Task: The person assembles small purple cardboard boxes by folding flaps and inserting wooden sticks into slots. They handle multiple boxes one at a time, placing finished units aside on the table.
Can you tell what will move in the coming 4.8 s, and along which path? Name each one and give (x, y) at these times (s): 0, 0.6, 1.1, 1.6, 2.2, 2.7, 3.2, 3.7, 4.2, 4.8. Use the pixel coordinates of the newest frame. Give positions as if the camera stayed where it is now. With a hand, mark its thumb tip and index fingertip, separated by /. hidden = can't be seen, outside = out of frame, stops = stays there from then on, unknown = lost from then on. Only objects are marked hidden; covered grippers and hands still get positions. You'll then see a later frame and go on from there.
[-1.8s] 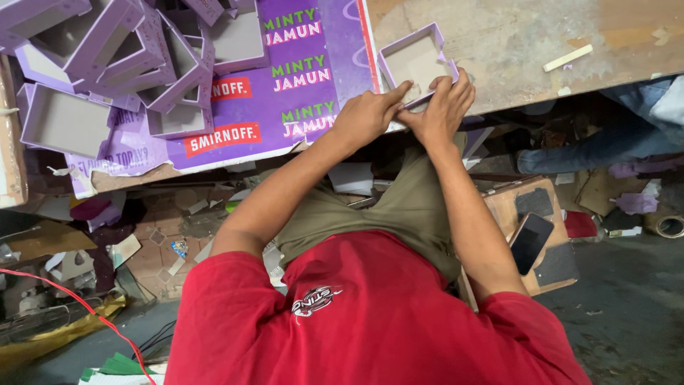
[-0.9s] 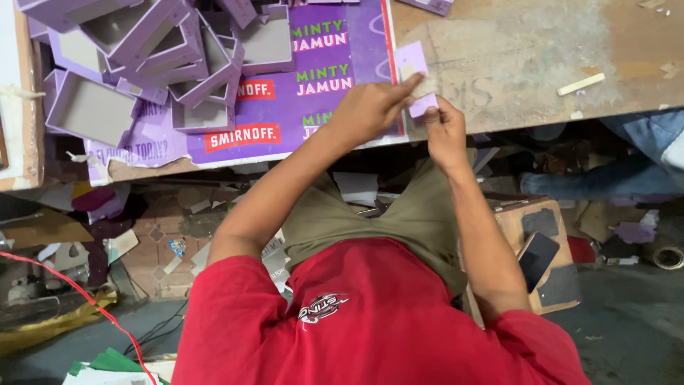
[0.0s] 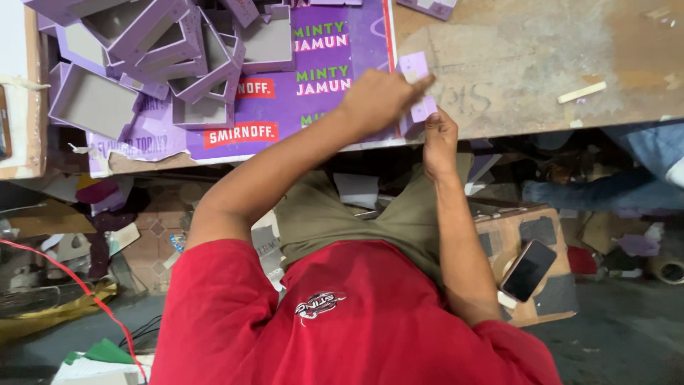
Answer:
small purple cardboard box: (417, 88) (384, 6) hidden hidden hidden hidden hidden hidden hidden hidden
small purple cardboard box: (430, 7) (430, 7) (430, 7) outside (423, 25) (418, 37) (452, 21) (428, 40) (416, 31) (393, 29)
flat wooden stick tool: (427, 81) (323, 22) (336, 41) (335, 28) (332, 19) (329, 18) (327, 16) (325, 16) (334, 23) (364, 68)
left hand: (416, 100)/(433, 72) (311, 41)/(311, 27) (326, 61)/(326, 45) (322, 45)/(322, 32) (322, 34)/(319, 20) (320, 35)/(317, 23) (318, 27)/(314, 21) (318, 25)/(313, 21) (327, 35)/(322, 30) (344, 88)/(356, 66)
right hand: (431, 114)/(417, 112) (395, 31)/(390, 25) unknown

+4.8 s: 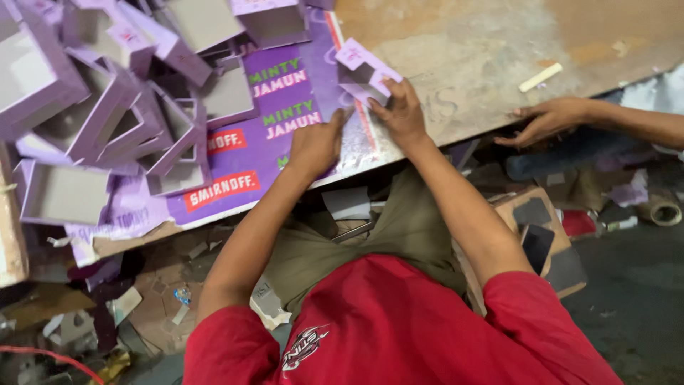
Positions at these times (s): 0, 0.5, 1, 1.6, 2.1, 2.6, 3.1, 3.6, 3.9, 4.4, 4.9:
small purple cardboard box: (367, 72) (378, 71) (375, 78) (375, 69) (325, 39) (354, 13) (354, 1) (364, 10) (365, 11) (372, 14) (377, 7)
flat wooden stick tool: (347, 112) (363, 77) (380, 116) (351, 78) (316, 68) (345, 33) (342, 24) (343, 20) (352, 22) (360, 28) (372, 31)
left hand: (333, 135)/(339, 113) (345, 93)/(354, 69) (359, 136)/(374, 114) (337, 95)/(339, 72) (321, 76)/(314, 61) (338, 51)/(339, 31) (334, 43)/(335, 21) (335, 38)/(338, 18) (344, 41)/(344, 19) (355, 41)/(355, 23) (370, 41)/(363, 28)
right hand: (371, 103)/(386, 82) (374, 104)/(391, 81) (379, 103)/(395, 85) (389, 84)/(402, 63) (340, 67)/(346, 45) (372, 31)/(378, 12) (367, 18)/outside (384, 17)/(397, 5) (377, 24)/(395, 11) (384, 25)/(399, 12) (393, 17)/(404, 5)

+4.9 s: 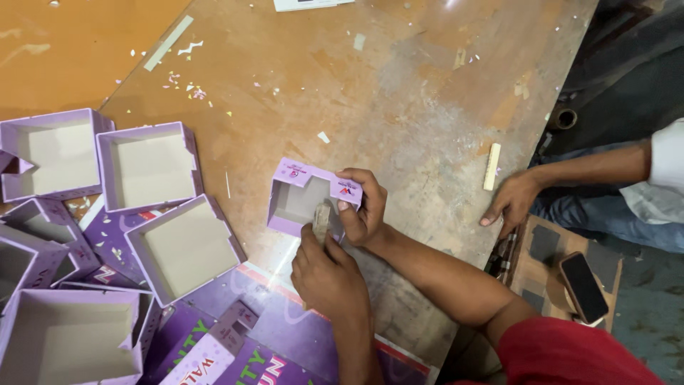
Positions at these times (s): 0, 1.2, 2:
small purple cardboard box: (313, 199) (302, 196) (295, 204)
right hand: (343, 200)/(342, 176) (334, 171)/(327, 160) (325, 178)/(317, 168)

